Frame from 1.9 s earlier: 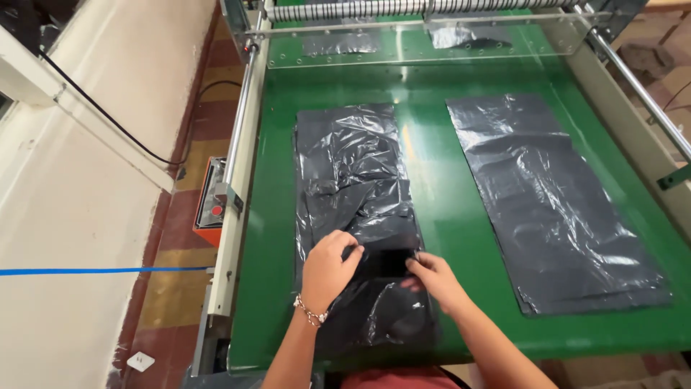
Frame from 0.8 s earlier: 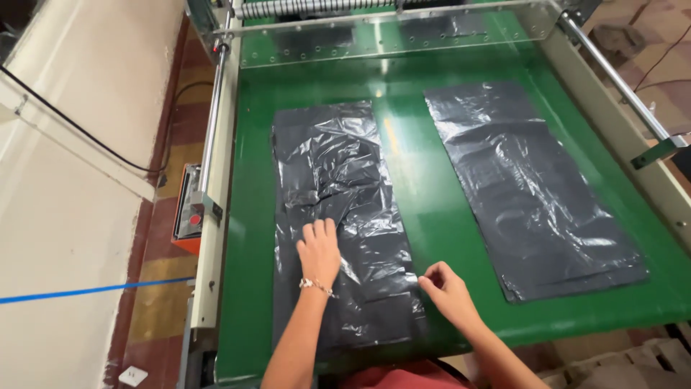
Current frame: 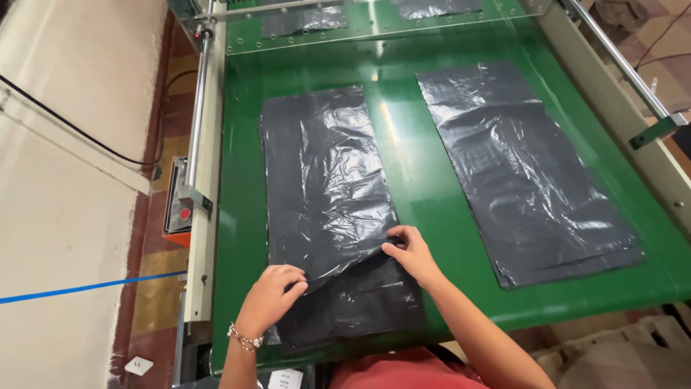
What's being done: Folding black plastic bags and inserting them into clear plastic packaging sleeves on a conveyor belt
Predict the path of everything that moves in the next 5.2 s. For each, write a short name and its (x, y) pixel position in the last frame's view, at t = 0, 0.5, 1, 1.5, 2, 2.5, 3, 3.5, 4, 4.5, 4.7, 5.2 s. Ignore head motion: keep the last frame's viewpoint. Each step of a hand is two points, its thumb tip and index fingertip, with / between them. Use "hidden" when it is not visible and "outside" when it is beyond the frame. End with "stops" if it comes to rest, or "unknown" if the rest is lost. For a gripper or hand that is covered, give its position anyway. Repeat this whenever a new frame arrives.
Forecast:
black plastic bag stack: (335, 216) (335, 220) (332, 220) (325, 220) (326, 222) (329, 224) (365, 235) (350, 201) (349, 186) (354, 182) (361, 194) (362, 210)
left hand: (305, 283)/(306, 287) (302, 285)/(304, 295) (323, 274)/(306, 272) (352, 252)/(328, 222) (359, 250)/(333, 222) (346, 348)/(321, 294) (299, 318)/(311, 300) (298, 178)/(286, 180) (300, 165)/(283, 149) (347, 180)/(354, 180) (280, 179)/(325, 181) (296, 216)/(283, 212)
right hand: (385, 245)/(390, 233) (383, 261)/(394, 222) (378, 271)/(390, 224) (405, 273)/(423, 263) (376, 266)/(400, 255) (392, 261)/(390, 233) (456, 282)/(444, 269) (384, 162)/(392, 152) (373, 159)/(391, 151) (371, 137)/(373, 130) (390, 161)/(390, 153) (433, 212)/(415, 216)

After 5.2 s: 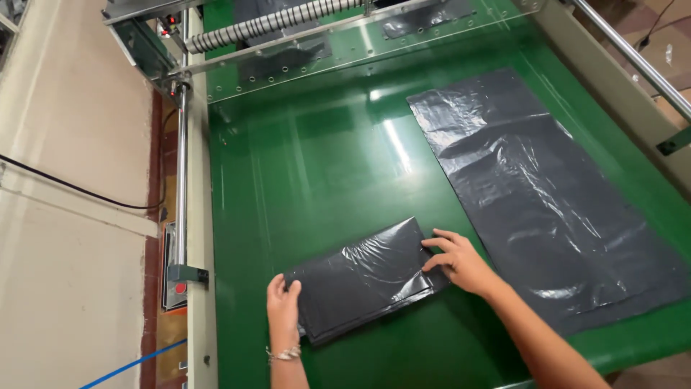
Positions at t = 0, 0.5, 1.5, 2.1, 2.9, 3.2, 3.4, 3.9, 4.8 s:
black plastic bag stack: (365, 279) (366, 283) (388, 296) (354, 295) (348, 286) stops
black plastic bag stack: (534, 197) (534, 197) (534, 197) (534, 197) (525, 196) (527, 199) (528, 200) (566, 223) (493, 213)
left hand: (296, 283)/(283, 275) (374, 275)/(360, 246) (364, 313)/(375, 323) (338, 300)/(322, 283) (630, 303)/(629, 273) (644, 340)/(647, 300) (624, 355)/(630, 305) (566, 334)/(560, 322) (437, 172)/(424, 167)
right hand: (444, 263)/(425, 271) (353, 285)/(351, 246) (404, 344)/(404, 350) (551, 291)/(539, 283) (632, 250)/(674, 245) (628, 252)/(648, 253) (635, 263)/(656, 258) outside (546, 155)/(554, 155)

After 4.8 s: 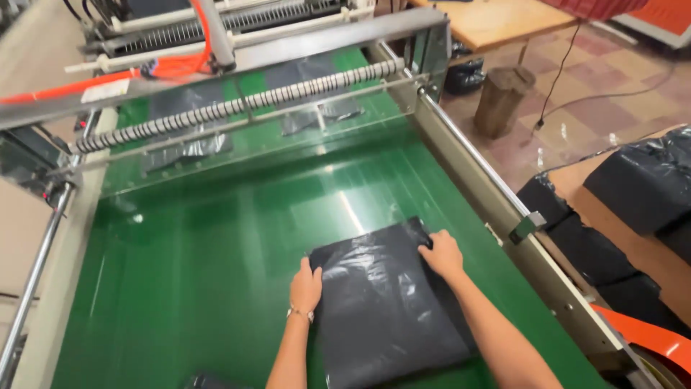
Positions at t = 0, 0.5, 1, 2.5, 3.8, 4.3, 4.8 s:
black plastic bag stack: (387, 303) (389, 302) (395, 308) (414, 343) outside outside outside
left hand: (319, 268)/(309, 261) (408, 315)/(397, 303) (372, 294)/(376, 307) (371, 388)/outside (414, 383)/(409, 375) outside outside
right hand: (419, 246)/(429, 245) (412, 251)/(431, 243) (419, 255)/(433, 251) (418, 345)/(414, 306) (467, 376)/(474, 317) outside outside/(231, 386)

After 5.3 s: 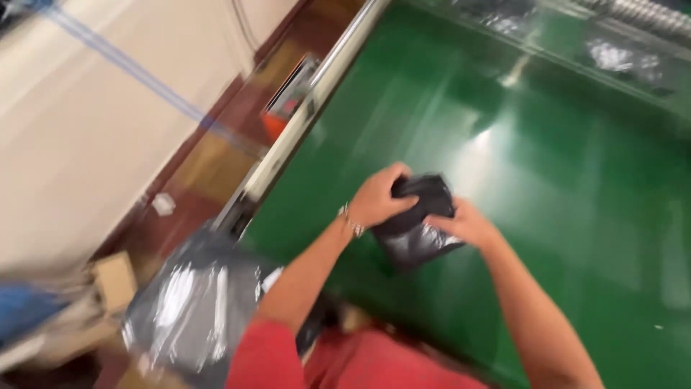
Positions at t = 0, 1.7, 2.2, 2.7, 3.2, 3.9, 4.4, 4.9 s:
black plastic bag stack: (416, 221) (384, 246) (392, 234) (621, 284) (485, 367) (459, 321) (457, 307) (457, 297)
clear plastic sleeve: hidden hidden (450, 225) (436, 244) (468, 231) (450, 235) (448, 224) (448, 224)
right hand: (428, 221)/(428, 212) (398, 241)/(398, 237) (414, 254)/(411, 238) (629, 295)/(632, 295) (514, 383)/(508, 376) (476, 329)/(478, 319) unknown

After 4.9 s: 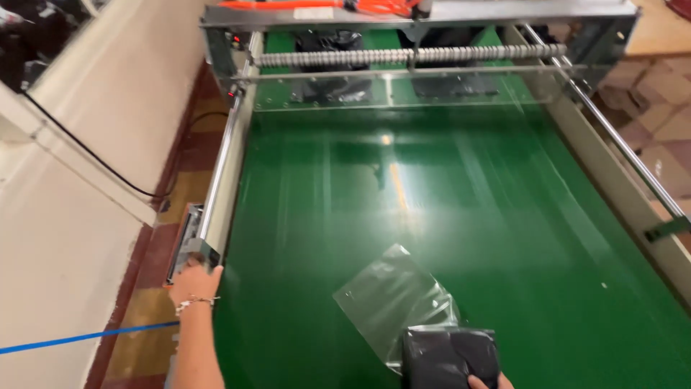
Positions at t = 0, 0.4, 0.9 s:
black plastic bag stack: (450, 359) (449, 380) (455, 388)
left hand: (223, 266)/(190, 262) (235, 267)/(209, 265) (465, 339)/(458, 337)

